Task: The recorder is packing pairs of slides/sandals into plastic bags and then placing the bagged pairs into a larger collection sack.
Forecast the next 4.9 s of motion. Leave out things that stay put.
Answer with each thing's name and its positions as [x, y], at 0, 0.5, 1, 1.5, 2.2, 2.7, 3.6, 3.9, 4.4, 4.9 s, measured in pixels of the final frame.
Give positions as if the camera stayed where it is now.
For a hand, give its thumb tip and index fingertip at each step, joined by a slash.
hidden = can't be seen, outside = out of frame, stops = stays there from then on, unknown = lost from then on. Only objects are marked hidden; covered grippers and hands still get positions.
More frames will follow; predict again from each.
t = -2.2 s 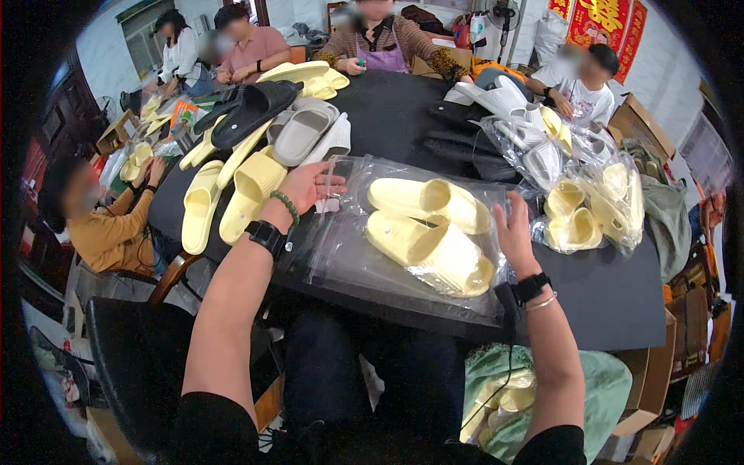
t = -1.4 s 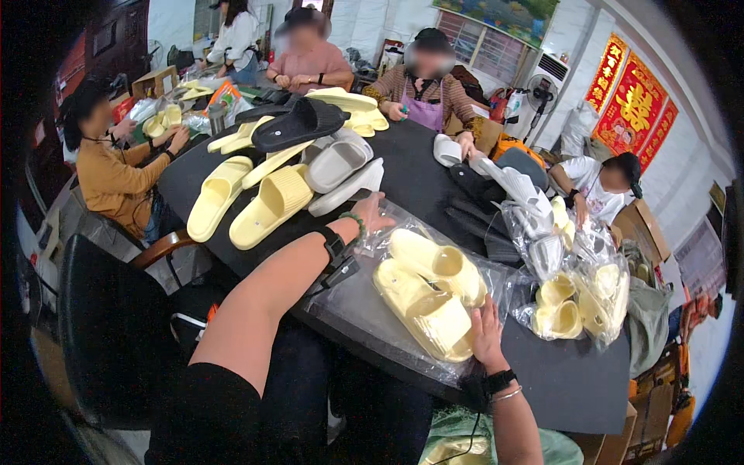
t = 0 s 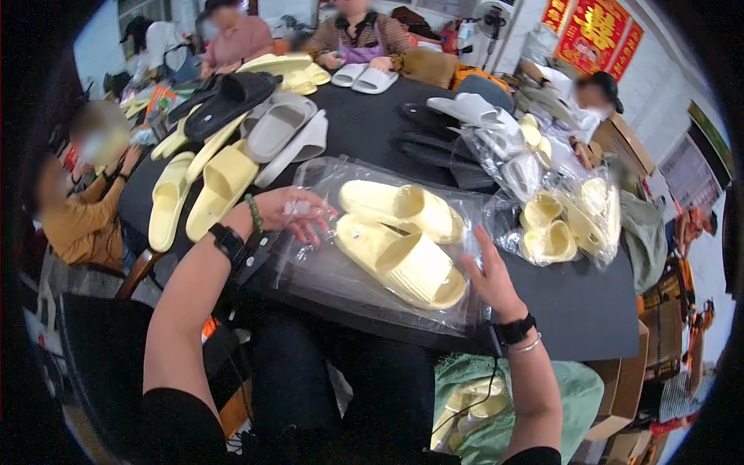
pair of yellow slides: [401, 238] [401, 238] [401, 238] [401, 238] [408, 246] [416, 248] [350, 221] [340, 224] [245, 148] [354, 244]
clear plastic bag: [384, 242] [387, 246] [389, 241] [391, 244] [400, 251] [398, 249] [407, 247] [400, 246] [403, 247] [436, 236]
left hand: [323, 211]/[333, 215] [321, 223]/[337, 227] [297, 198]/[321, 214] [312, 204]/[326, 200] [395, 244]/[411, 204] [418, 242]/[420, 225] [341, 209]/[340, 203] [335, 208]/[335, 201] [225, 142]/[233, 129] [364, 242]/[360, 235]
right hand: [466, 260]/[481, 230] [474, 273]/[476, 249] [476, 279]/[471, 253] [476, 280]/[477, 254] [475, 283]/[473, 255] [475, 282]/[470, 253] [478, 268]/[490, 241] [437, 293]/[456, 257] [438, 298]/[461, 258] [455, 279]/[486, 218]

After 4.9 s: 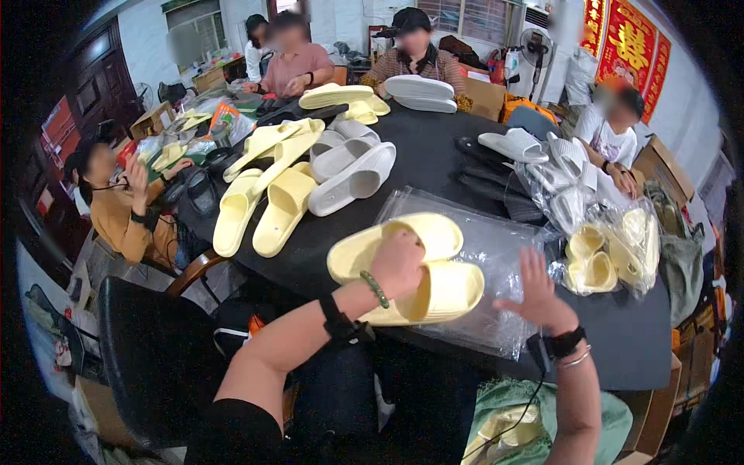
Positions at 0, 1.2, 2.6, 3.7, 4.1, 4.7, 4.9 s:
pair of yellow slides: [409, 267] [440, 270] [411, 266] [293, 137] stops
left hand: [418, 266]/[414, 260] [438, 264]/[432, 257] [416, 261]/[399, 261] [345, 193]/[337, 171] [432, 316]/[435, 283] [428, 316]/[433, 285] [426, 315]/[430, 284]
right hand: [498, 303]/[528, 246] [493, 321]/[521, 296] [487, 320]/[514, 296] [489, 324]/[515, 298] [489, 322]/[514, 297] [572, 283]/[582, 275] [593, 278]/[604, 283]

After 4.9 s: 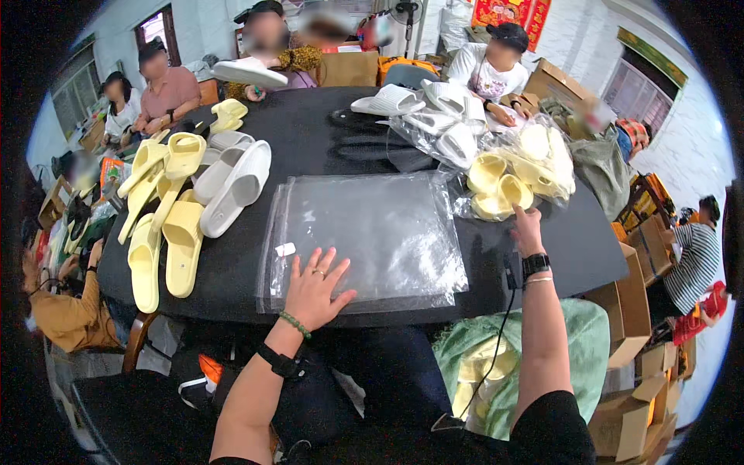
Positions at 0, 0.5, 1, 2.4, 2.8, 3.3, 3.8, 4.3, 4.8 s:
pair of yellow slides: [498, 186] [508, 184] [511, 186] [418, 232] [379, 261] [382, 244] [388, 233] stops
clear plastic bag: [492, 188] [501, 187] [504, 190] [389, 217] [363, 259] [369, 243] stops
left hand: [360, 291]/[353, 259] [368, 291]/[362, 259] [366, 296]/[358, 263] [358, 297]/[357, 266] [351, 293]/[345, 272] [357, 294]/[353, 266] [357, 293]/[346, 274] [336, 251]/[316, 220] [321, 271]/[310, 242]
right hand: [522, 204]/[536, 206] [520, 199]/[520, 204] [537, 210]/[532, 206] [364, 288]/[344, 285] [436, 268]/[432, 268] [447, 235]/[455, 209] [451, 226]/[454, 204] [453, 227]/[455, 207] [454, 227]/[456, 209]

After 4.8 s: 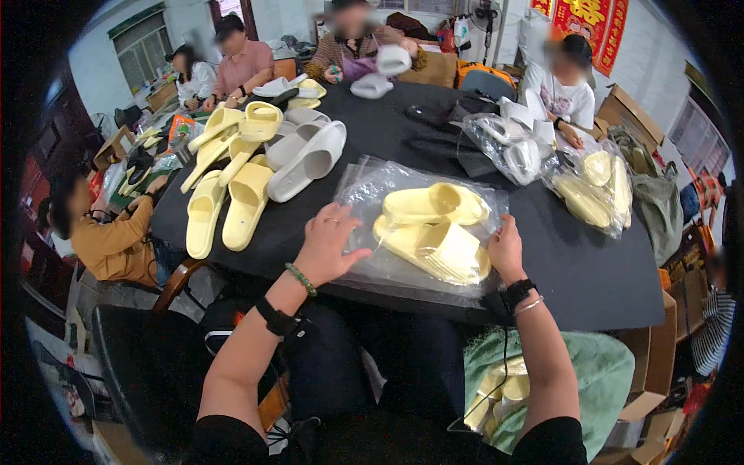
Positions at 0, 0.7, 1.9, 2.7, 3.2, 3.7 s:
left hand: [365, 251]/[359, 222] [334, 262]/[333, 257] [380, 194]/[377, 195] [372, 148]/[379, 157] [368, 213]/[380, 195] [406, 232]/[439, 199]
right hand: [497, 234]/[502, 217] [496, 235]/[502, 217] [474, 221]/[489, 207] unknown

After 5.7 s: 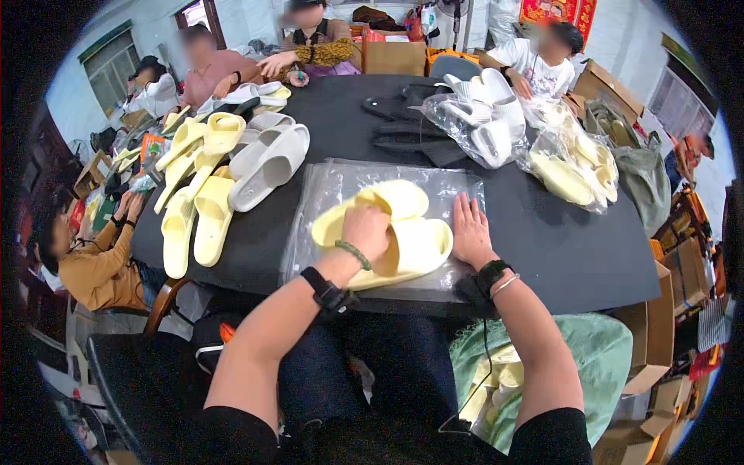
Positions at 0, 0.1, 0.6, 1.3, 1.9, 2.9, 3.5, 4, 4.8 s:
pair of yellow slides: [386, 232] [378, 236] [343, 232] [281, 146] [220, 137] [221, 134] hidden hidden hidden
bunch of bagged yellow slides: hidden hidden hidden hidden hidden hidden [511, 368] [493, 364] [501, 337]
left hand: [381, 229]/[376, 227] [379, 230]/[371, 230] [348, 230]/[336, 228] [281, 145]/[284, 140] [247, 157]/[232, 135] [383, 262]/[375, 231] [359, 253]/[360, 225] [338, 249]/[339, 222] [338, 254]/[338, 225]
right hand: [442, 228]/[460, 197] [445, 224]/[464, 198] [447, 227]/[464, 195] [443, 278]/[453, 243] [444, 277]/[454, 241] [484, 269]/[482, 251] [535, 389]/[533, 388] [502, 377]/[483, 386] [493, 320]/[505, 351]

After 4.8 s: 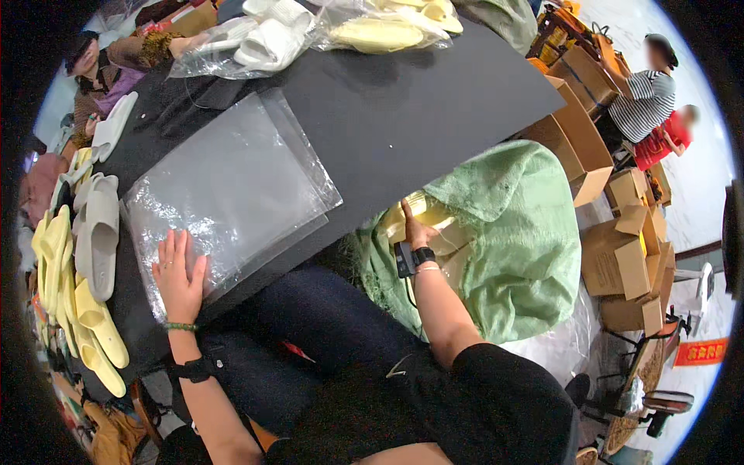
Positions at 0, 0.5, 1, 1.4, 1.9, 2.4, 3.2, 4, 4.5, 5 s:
bunch of bagged yellow slides: [421, 219] [413, 221] [437, 230] [486, 259] [611, 193] [357, 19] [325, 80] stops
bagged pair of yellow slides: [427, 303] [427, 303] [427, 303] [427, 303] [427, 303] [427, 303] [427, 303] [435, 283] [526, 243] outside
left hand: [195, 264]/[178, 238] [207, 268]/[185, 245] [214, 260]/[193, 237] [212, 248]/[193, 223] [213, 248]/[194, 223] [217, 249]/[196, 225] [204, 252]/[188, 226] [204, 247]/[190, 220] [208, 249]/[190, 223] [215, 251]/[194, 226]
right hand: [399, 209]/[433, 230] [414, 205]/[421, 224] [436, 226]/[460, 223] [521, 256]/[532, 254] [668, 209]/[669, 189] [408, 27]/[437, 9] [439, 234]/[443, 232] [442, 296]/[440, 306] [573, 255]/[563, 252] outside

